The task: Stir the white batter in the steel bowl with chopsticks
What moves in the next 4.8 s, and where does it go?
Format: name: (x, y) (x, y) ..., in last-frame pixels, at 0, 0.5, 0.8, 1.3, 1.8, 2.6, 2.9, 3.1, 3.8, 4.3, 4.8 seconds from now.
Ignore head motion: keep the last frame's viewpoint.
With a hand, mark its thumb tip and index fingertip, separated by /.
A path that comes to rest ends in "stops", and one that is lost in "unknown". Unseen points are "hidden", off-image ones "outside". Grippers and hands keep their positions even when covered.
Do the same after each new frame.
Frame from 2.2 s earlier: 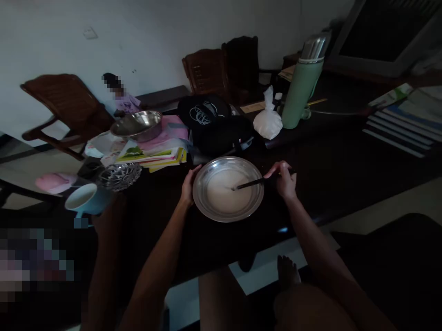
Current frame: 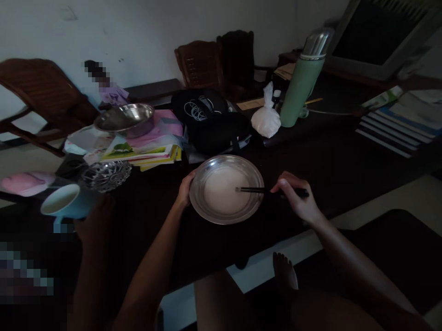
pair of black chopsticks: (271, 190) (274, 198) (255, 193) (247, 193) (261, 203) (250, 200) (268, 187) (281, 198) (280, 191) (250, 189) (272, 201)
right hand: (277, 181)/(271, 195) (277, 188)/(274, 204) (258, 195)/(258, 199) (249, 196)/(250, 201) (264, 195)/(262, 208) (254, 197)/(253, 206) (270, 182)/(267, 191) (283, 185)/(283, 202) (284, 181)/(280, 194) (255, 184)/(251, 193) (274, 190)/(273, 204)

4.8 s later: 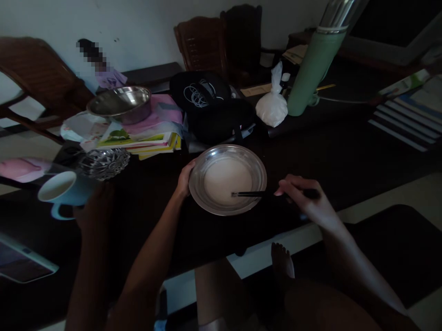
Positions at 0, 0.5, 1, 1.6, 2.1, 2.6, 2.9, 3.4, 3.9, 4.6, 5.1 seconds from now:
pair of black chopsticks: (275, 194) (270, 175) (253, 191) (287, 189) (255, 178) (279, 196) (249, 185) (286, 191) (256, 178) (249, 191) (283, 186)
right hand: (278, 183)/(276, 197) (274, 167)/(269, 178) (258, 185)/(255, 195) (291, 174)/(288, 192) (259, 175)/(255, 184) (281, 188)/(279, 200) (254, 182)/(251, 189) (288, 182)/(287, 194) (261, 176)/(258, 184) (254, 188)/(252, 196) (287, 178)/(283, 190)

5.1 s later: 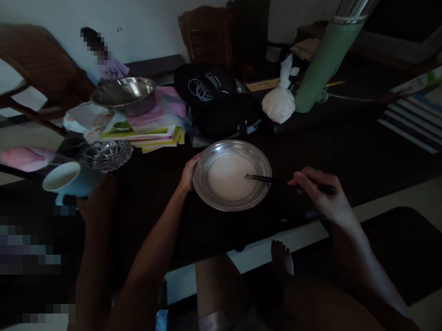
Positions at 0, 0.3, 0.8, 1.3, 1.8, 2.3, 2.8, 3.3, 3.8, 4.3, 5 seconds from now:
pair of black chopsticks: (289, 183) (268, 194) (282, 176) (255, 186) (291, 183) (252, 181) (291, 190) (259, 176) (284, 194) (272, 176) (257, 179)
right hand: (294, 176)/(289, 187) (272, 188)/(270, 199) (287, 169)/(282, 179) (261, 183)/(258, 191) (295, 175)/(291, 187) (258, 180)/(255, 187) (294, 180)/(292, 194) (264, 175)/(261, 183) (288, 187)/(284, 199) (276, 174)/(272, 182) (262, 180)/(260, 187)

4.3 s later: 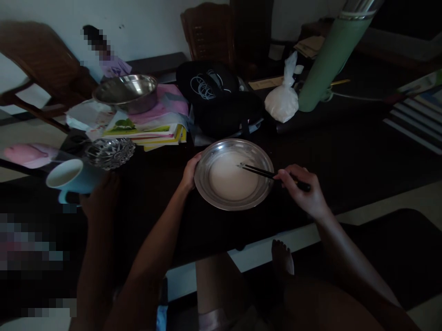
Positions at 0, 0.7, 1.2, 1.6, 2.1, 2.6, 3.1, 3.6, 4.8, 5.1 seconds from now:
pair of black chopsticks: (274, 176) (259, 178) (280, 191) (277, 178) (262, 179) (270, 189) (283, 189) (286, 183) (258, 184) (279, 175)
right hand: (278, 173)/(274, 182) (264, 180)/(262, 186) (286, 190)/(283, 198) (285, 171)/(281, 182) (265, 185)/(273, 179) (281, 187)/(276, 188) (302, 177)/(290, 194) (303, 172)/(290, 191) (264, 179)/(259, 193) (286, 168)/(279, 185)

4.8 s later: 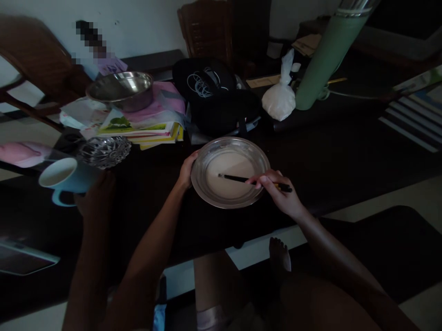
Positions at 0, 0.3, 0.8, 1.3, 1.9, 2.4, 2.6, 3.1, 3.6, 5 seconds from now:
pair of black chopsticks: (254, 182) (275, 174) (257, 187) (286, 181) (256, 175) (278, 190) (256, 187) (282, 175) (260, 188) (260, 165)
right hand: (260, 178)/(256, 191) (282, 166)/(275, 183) (262, 182)/(258, 195) (293, 173)/(287, 191) (260, 173)/(258, 186) (286, 177)/(282, 198) (261, 181)/(258, 196) (287, 168)/(283, 184) (265, 181)/(262, 197) (262, 160)/(261, 174)

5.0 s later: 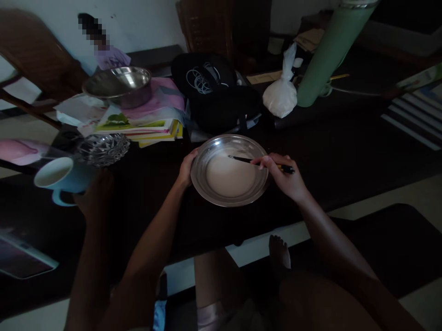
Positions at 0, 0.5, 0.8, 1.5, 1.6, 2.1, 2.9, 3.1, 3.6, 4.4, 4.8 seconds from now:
pair of black chopsticks: (261, 163) (291, 183) (248, 180) (295, 182) (285, 185) (259, 169) (257, 185) (254, 172) (295, 178) (263, 168) (285, 181)
right hand: (263, 158)/(261, 172) (295, 169)/(294, 191) (251, 180)/(248, 190) (298, 168)/(296, 190) (291, 172)/(289, 194) (261, 167)/(257, 180) (259, 179)/(258, 196) (256, 169)/(251, 181) (298, 166)/(296, 187) (266, 163)/(262, 178) (293, 166)/(291, 187)

